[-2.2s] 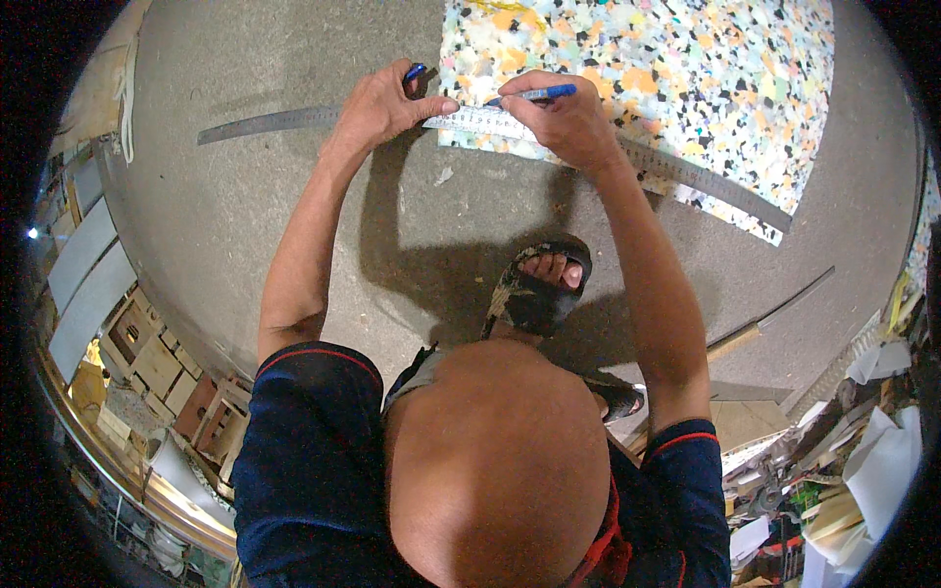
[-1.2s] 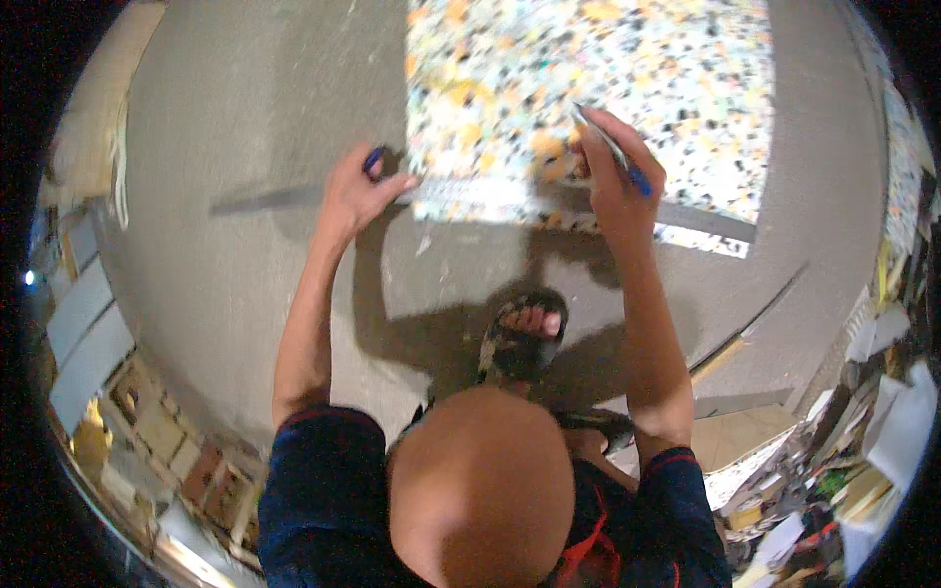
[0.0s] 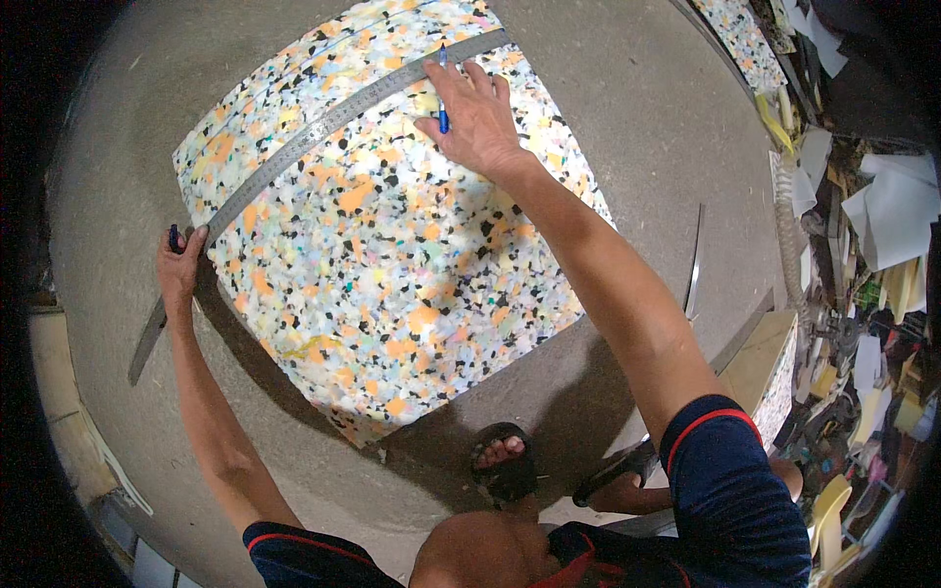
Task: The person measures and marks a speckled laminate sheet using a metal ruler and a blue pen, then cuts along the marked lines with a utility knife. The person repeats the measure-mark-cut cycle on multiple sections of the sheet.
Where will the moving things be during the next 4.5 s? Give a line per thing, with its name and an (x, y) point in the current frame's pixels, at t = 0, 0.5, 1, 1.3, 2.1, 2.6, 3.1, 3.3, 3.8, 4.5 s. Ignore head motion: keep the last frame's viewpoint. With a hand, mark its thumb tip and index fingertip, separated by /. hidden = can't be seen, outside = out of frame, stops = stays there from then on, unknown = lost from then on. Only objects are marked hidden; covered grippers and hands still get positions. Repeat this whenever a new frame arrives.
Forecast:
long metal ruler: (282, 159) (281, 161) (244, 233) (234, 242) (225, 252) stops
blue pen: (443, 100) (442, 103) (437, 144) (278, 150) (217, 216) stops
blue pen cap: (174, 237) (172, 240) (308, 205) (309, 204) hidden hidden hidden hidden hidden hidden
left hand: (199, 225)/(183, 246) (201, 232)/(180, 249) (325, 212)/(291, 210) (318, 213)/(289, 207) (321, 229)/(285, 202) (323, 224)/(284, 201) (322, 223)/(284, 200) (324, 222)/(280, 198) (328, 221)/(285, 198) (323, 224)/(286, 203)
right hand: (418, 121)/(431, 65) (415, 125)/(429, 68) (416, 164)/(420, 106) (260, 173)/(257, 156) (209, 239)/(216, 233) stops

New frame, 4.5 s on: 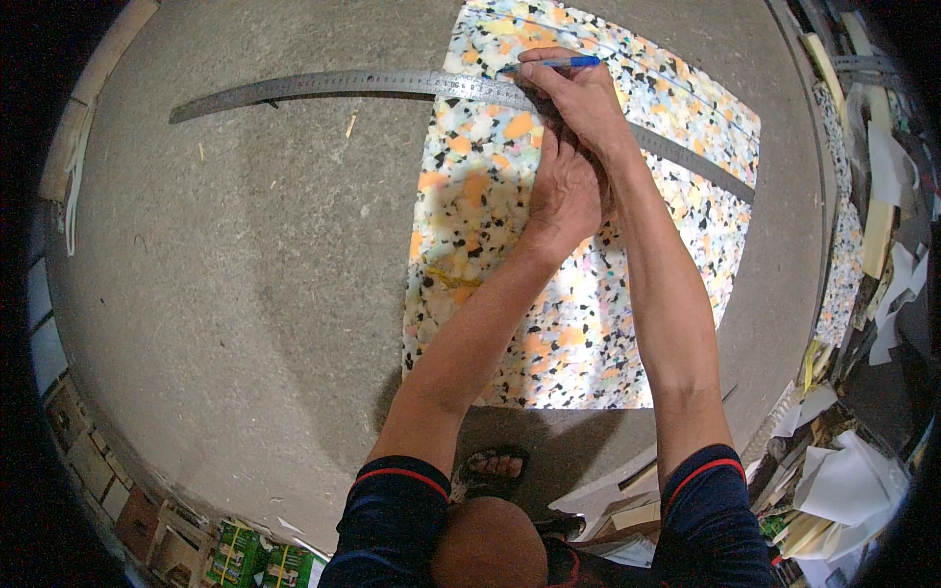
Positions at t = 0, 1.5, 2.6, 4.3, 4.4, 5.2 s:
long metal ruler: (470, 88) (553, 134) (454, 205) (452, 218) (451, 218) (445, 208)
blue pen: (554, 63) (722, 324) (430, 448) (444, 428) (443, 428) (435, 444)
blue pen cap: hidden (404, 298) (436, 55) (469, 66) (468, 66) (436, 74)
speckled foam sheet: (582, 229) (597, 232) (544, 240) stops
left hand: (613, 182)/(600, 132) (445, 295)/(418, 295) (452, 116)/(448, 30) (478, 120)/(489, 45) (478, 121)/(489, 45) (453, 127)/(467, 39)
right hand: (525, 68)/(521, 65) (697, 313)/(724, 292) (415, 424)/(437, 424) (427, 410)/(452, 411) (426, 410)/(451, 411) (424, 426)/(451, 418)

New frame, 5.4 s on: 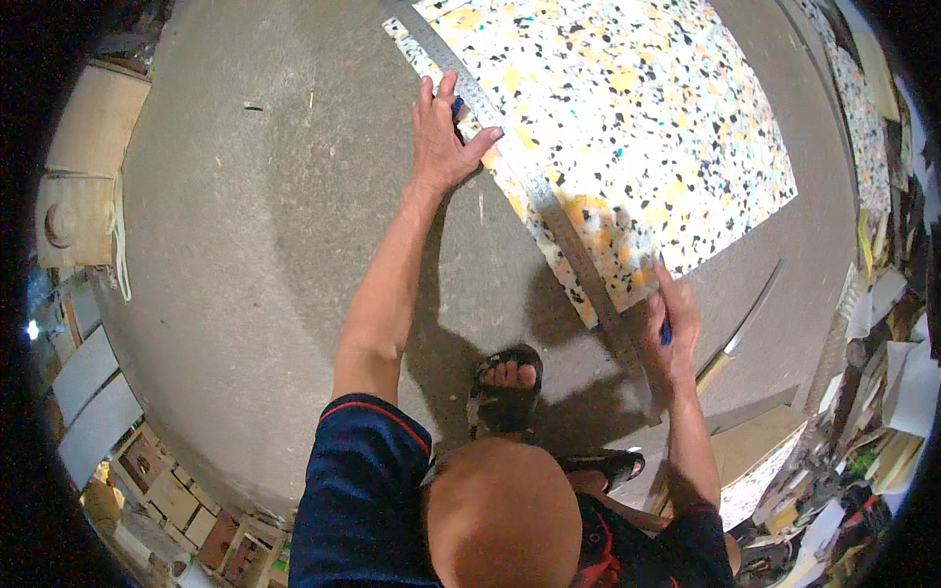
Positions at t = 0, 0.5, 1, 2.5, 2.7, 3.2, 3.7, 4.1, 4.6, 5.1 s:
long metal ruler: (535, 185) (545, 181) (545, 181) (545, 181) (545, 181) (545, 181) (545, 181) (545, 181) (542, 202) (764, 263)
blue pen: (663, 306) (532, 108) (462, 32) (650, 322) (644, 288) (490, 68) (425, 11) (597, 201) (650, 317) (751, 373)
blue pen cap: (456, 107) (453, 105) (451, 108) (470, 110) (465, 109) (448, 106) (446, 105) (461, 95) (467, 103) (480, 158)
left hand: (495, 133)/(451, 76) (494, 131)/(443, 75) (490, 130)/(442, 76) (499, 120)/(463, 70) (499, 118)/(458, 68) (486, 129)/(437, 74) (484, 132)/(435, 77) (503, 117)/(457, 67) (516, 117)/(465, 86) (531, 156)/(496, 153)
right hand: (651, 295)/(656, 262) (500, 99)/(508, 78) (446, 36)/(450, 21) (647, 325)/(641, 308) (639, 293)/(636, 286) (473, 73)/(492, 83) (419, 2)/(428, 7) (584, 206)/(581, 189) (642, 347)/(659, 329) (740, 378)/(757, 373)

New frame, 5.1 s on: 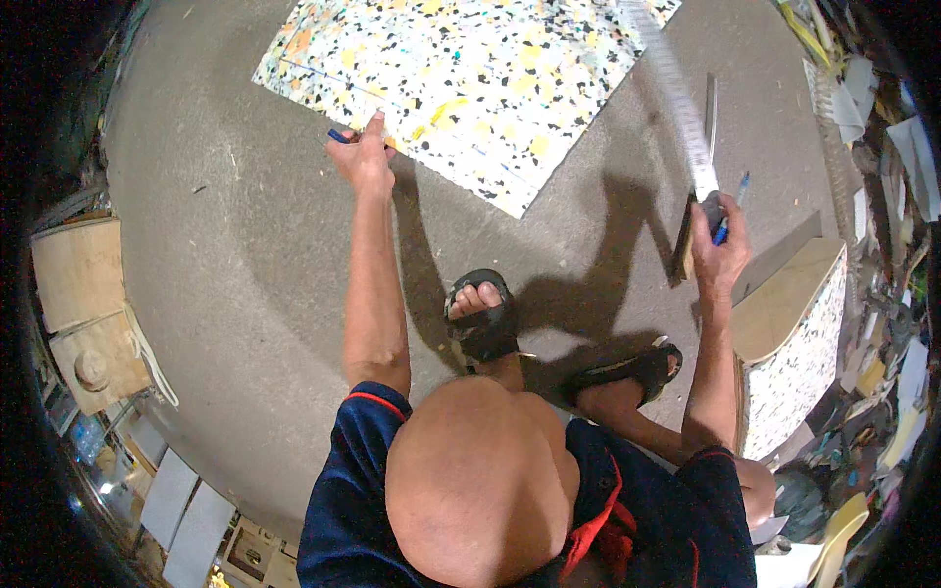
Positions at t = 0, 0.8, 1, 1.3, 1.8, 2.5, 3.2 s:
long metal ruler: (673, 88) (402, 2) stops
blue pen: (731, 210) (530, 143) (440, 92) (428, 94) (434, 131) (429, 161) (451, 222)
blue pen cap: (340, 137) (350, 103) (359, 83) (352, 80) (360, 114) hidden hidden
speckled foam sheet: (463, 59) (413, 5) (413, 5) (413, 5) (413, 5) (413, 5) (450, 4)
long knife with wooden handle: (709, 147) (709, 147) (709, 147) (709, 147) (709, 147) (709, 147) (575, 170)
left hand: (375, 113)/(353, 127) (348, 104)/(358, 105) (348, 92)/(362, 80) (344, 88)/(361, 69) (347, 123)/(365, 112) (355, 138)/(359, 133) outside/(282, 1)
right hand: (698, 209)/(717, 194) (469, 85)/(485, 84) (381, 42)/(384, 50) (371, 39)/(374, 50) (374, 73)/(375, 87) (397, 105)/(390, 118) (486, 185)/(518, 204)

